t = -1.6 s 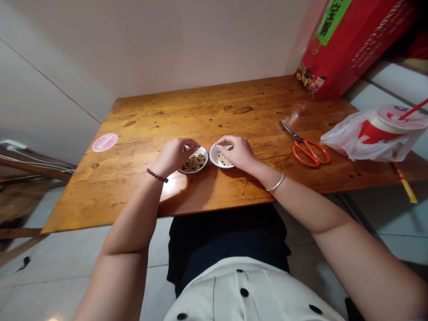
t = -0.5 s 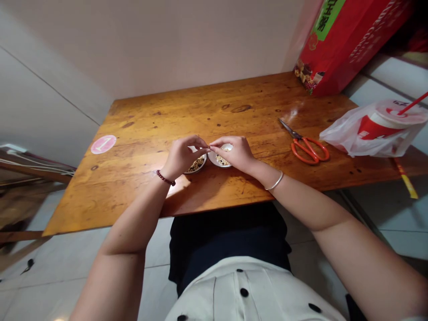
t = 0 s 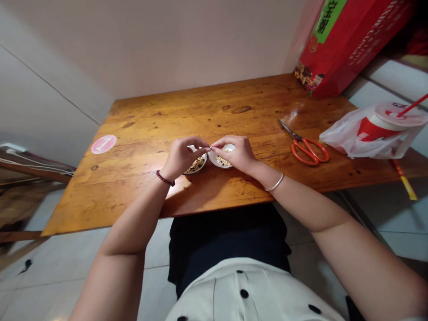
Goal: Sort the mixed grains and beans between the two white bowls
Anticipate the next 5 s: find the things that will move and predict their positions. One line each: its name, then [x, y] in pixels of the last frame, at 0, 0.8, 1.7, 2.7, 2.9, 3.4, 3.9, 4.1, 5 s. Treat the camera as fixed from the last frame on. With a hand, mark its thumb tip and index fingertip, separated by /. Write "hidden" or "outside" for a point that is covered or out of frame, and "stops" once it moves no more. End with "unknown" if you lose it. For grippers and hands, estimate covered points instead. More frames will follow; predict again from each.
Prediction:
left hand: [211, 148]/[208, 147] [215, 150]/[210, 150] [191, 156]/[191, 157] [193, 156]/[194, 156] [192, 157]/[193, 157] [192, 157]/[192, 160] [193, 157]/[192, 158] [192, 156]/[192, 156] [204, 149]/[204, 148]
right hand: [212, 148]/[212, 148] [213, 150]/[210, 149] [216, 143]/[211, 142] [218, 140]/[216, 137] [217, 139]/[217, 136] [217, 139]/[217, 137] [214, 144]/[215, 139] [214, 146]/[213, 143] [212, 149]/[210, 149]

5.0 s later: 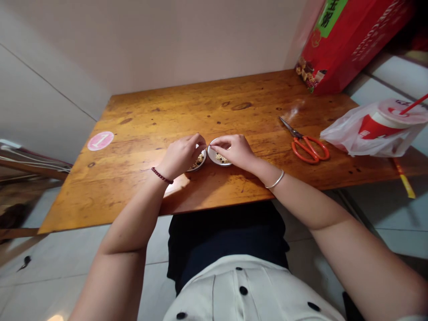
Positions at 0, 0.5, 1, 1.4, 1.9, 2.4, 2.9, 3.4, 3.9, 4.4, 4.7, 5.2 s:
left hand: [203, 147]/[203, 146] [193, 156]/[193, 157] [193, 155]/[191, 157] [195, 155]/[193, 155] [197, 153]/[196, 154] [205, 150]/[206, 150] [205, 149]/[205, 148] [205, 150]/[206, 149] [205, 149]/[206, 149] [208, 149]/[207, 147] [205, 149]/[205, 143] [203, 148]/[203, 143]

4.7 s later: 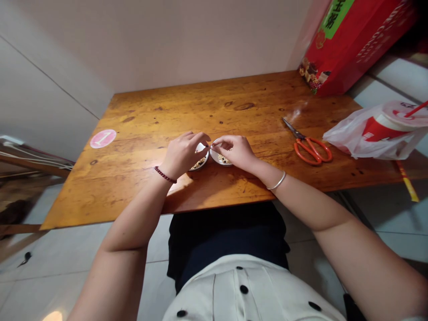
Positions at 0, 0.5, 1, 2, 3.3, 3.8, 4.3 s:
right hand: [212, 148]/[212, 146] [212, 145]/[211, 144] [216, 141]/[218, 140] [216, 146]/[215, 147] [214, 145]/[215, 138] [212, 150]/[216, 139] [211, 151]/[217, 141]

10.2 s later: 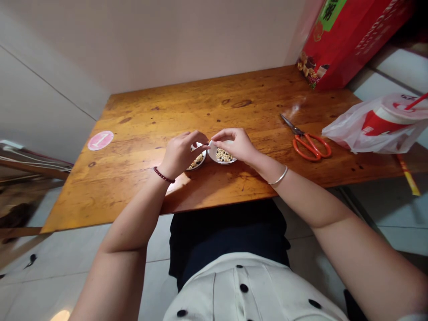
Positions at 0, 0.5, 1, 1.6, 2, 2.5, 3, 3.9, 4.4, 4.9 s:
right hand: [211, 144]/[212, 140] [208, 147]/[210, 141] [209, 145]/[221, 136] stops

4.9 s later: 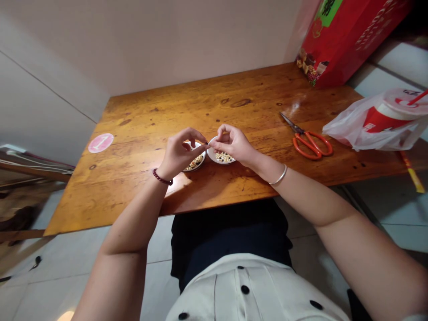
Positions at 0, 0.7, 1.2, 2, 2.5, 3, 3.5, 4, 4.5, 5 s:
left hand: [211, 148]/[203, 142] [213, 149]/[204, 143] [213, 150]/[204, 143] [210, 147]/[206, 144] [207, 144]/[208, 144] [205, 145]/[208, 144] [208, 140]/[200, 134] [208, 142]/[202, 133] [208, 141]/[203, 135] [209, 144]/[204, 136]
right hand: [208, 143]/[221, 138] [208, 142]/[222, 137] [209, 143]/[222, 138] [209, 146]/[216, 135] [209, 145]/[215, 136] [207, 147]/[207, 144] [212, 142]/[211, 143] [209, 143]/[209, 145] stops

